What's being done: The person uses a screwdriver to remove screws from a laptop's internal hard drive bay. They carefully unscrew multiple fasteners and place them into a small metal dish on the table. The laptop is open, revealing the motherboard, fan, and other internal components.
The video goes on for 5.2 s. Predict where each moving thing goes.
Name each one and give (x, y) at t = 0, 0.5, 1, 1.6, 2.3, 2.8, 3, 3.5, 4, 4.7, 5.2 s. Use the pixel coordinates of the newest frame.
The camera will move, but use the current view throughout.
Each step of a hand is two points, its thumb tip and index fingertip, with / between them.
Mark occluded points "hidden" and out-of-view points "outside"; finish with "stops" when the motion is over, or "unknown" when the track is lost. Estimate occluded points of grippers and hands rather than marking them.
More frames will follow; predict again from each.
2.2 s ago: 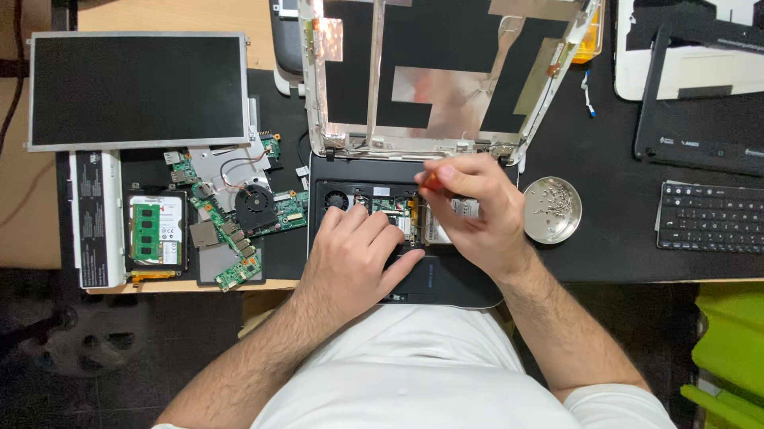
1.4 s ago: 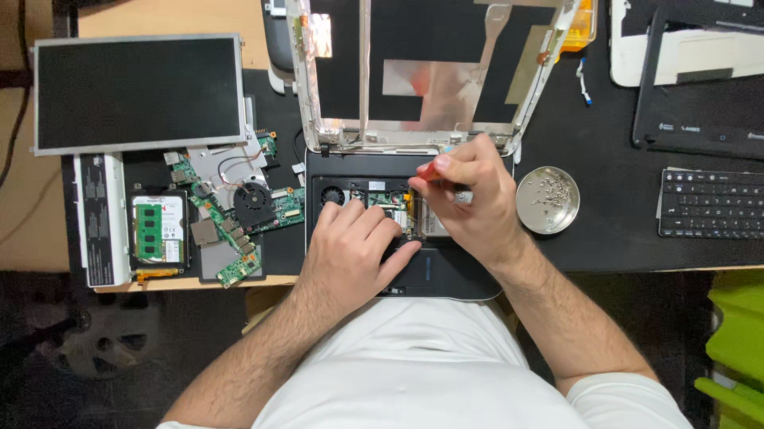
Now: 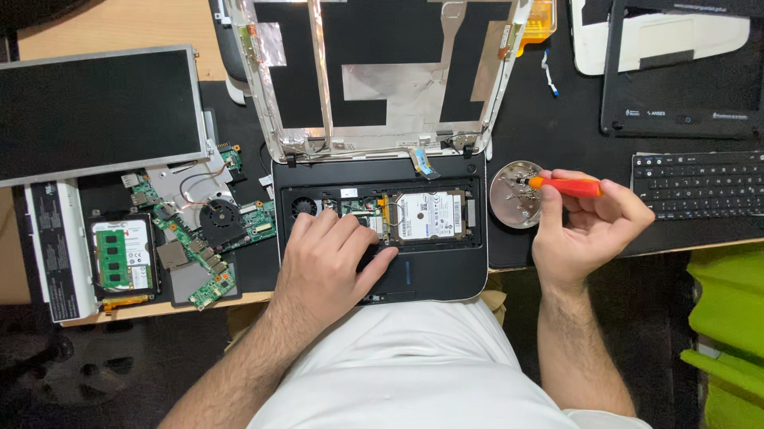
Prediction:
red-orange screwdriver: (563, 186) (557, 199) (448, 219) (443, 224) (442, 227) (440, 229) (439, 230) (438, 230) (434, 237) (417, 238) (418, 237)
left hand: (395, 246)/(368, 248) (394, 247)/(369, 244) (394, 249)/(382, 235) (394, 250)/(378, 246) (384, 242)/(377, 245) (396, 254)/(376, 248) (389, 245)/(377, 248) (387, 244)/(377, 246) (383, 249)/(372, 244) (381, 255)/(370, 254) (379, 256)/(370, 254)
right hand: (550, 184)/(607, 188) (546, 197)/(610, 198) (441, 225)/(490, 200) (433, 232)/(484, 208) (431, 236)/(483, 214) (428, 239)/(480, 218) (428, 241)/(480, 219) (427, 241)/(480, 222) (420, 244)/(469, 226) (403, 244)/(437, 225) (405, 243)/(439, 223)

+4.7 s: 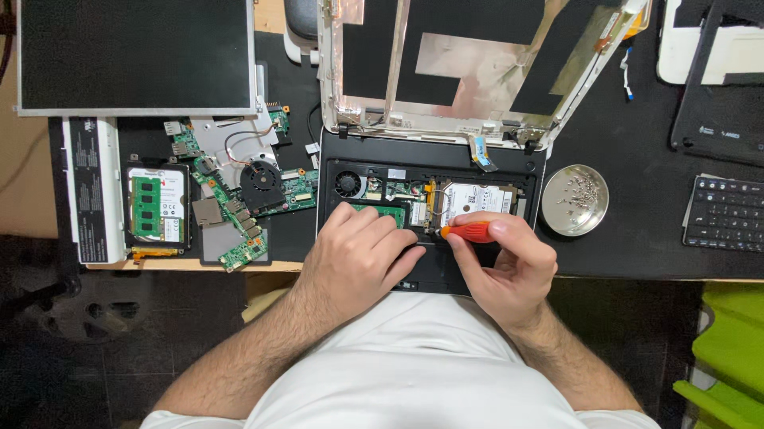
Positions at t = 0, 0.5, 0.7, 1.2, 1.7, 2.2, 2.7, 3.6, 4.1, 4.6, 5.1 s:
red-orange screwdriver: (467, 231) (468, 231) (466, 231) (469, 226) (474, 223) (469, 225) (454, 237) (451, 228) stops
right hand: (448, 236)/(495, 222) (450, 235)/(498, 220) (450, 236)/(494, 222) (456, 233)/(502, 215) (461, 231)/(509, 211) (454, 234)/(501, 216) (438, 237)/(469, 234) (436, 234)/(463, 212) (436, 236)/(467, 209) (437, 234)/(465, 220) (433, 233)/(462, 210)

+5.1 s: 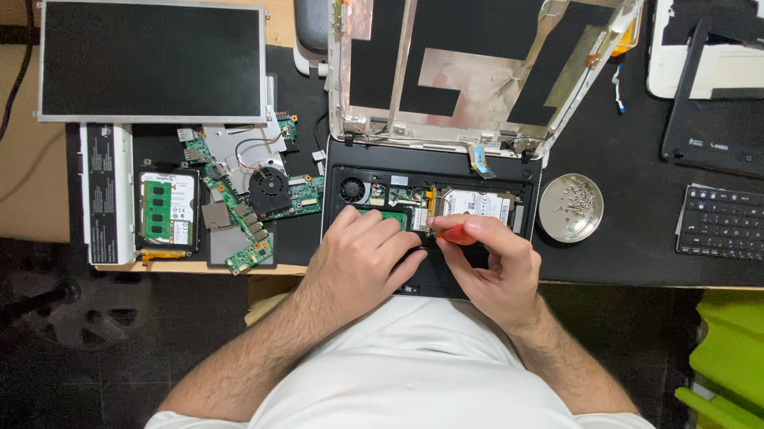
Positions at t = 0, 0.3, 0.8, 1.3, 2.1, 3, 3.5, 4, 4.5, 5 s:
right hand: (436, 237)/(465, 215) (437, 238)/(461, 225) (444, 238)/(475, 216) (445, 240)/(484, 213) (446, 242)/(482, 221) (438, 240)/(461, 232) (437, 242)/(451, 237) (440, 242)/(456, 237) (442, 247)/(461, 246) (438, 246)/(457, 243)

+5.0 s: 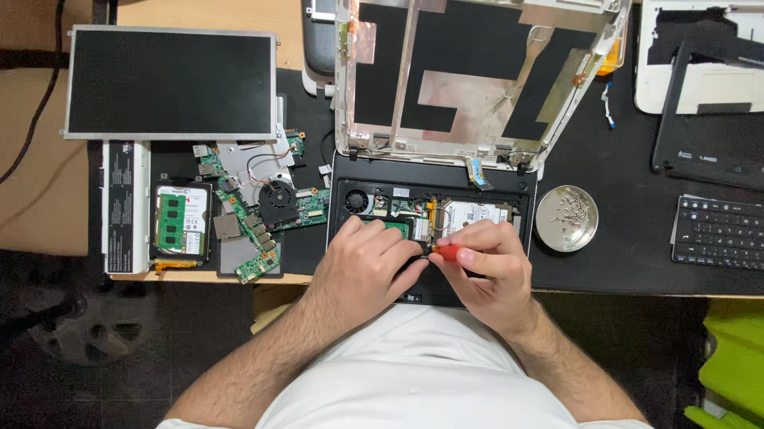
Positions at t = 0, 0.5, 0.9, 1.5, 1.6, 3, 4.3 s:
right hand: (439, 254)/(457, 250) (435, 257)/(460, 250) (440, 254)/(466, 246) (443, 254)/(455, 236) (440, 254)/(458, 246) (445, 249)/(469, 247) (452, 253)/(471, 242)

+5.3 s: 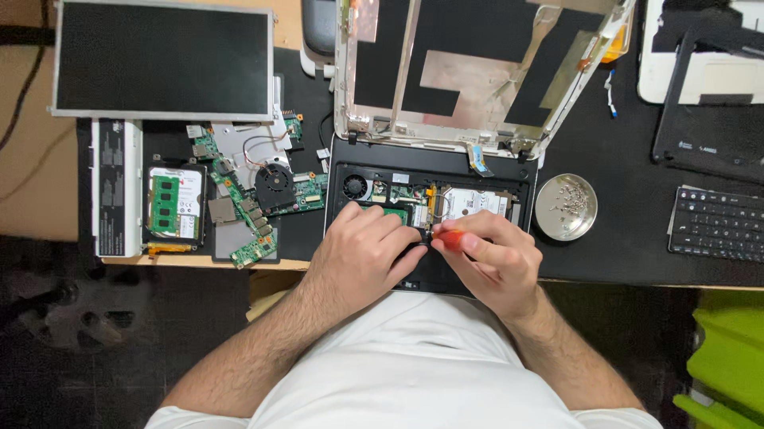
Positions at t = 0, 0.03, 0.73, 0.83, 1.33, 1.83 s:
red-orange screwdriver: (450, 238) (451, 237) (543, 277) (550, 267) (517, 266) (541, 271)
right hand: (439, 238)/(456, 238) (440, 237)/(458, 236) (546, 285)/(538, 260) (554, 269)/(545, 247) (505, 261)/(512, 253) (520, 261)/(515, 258)

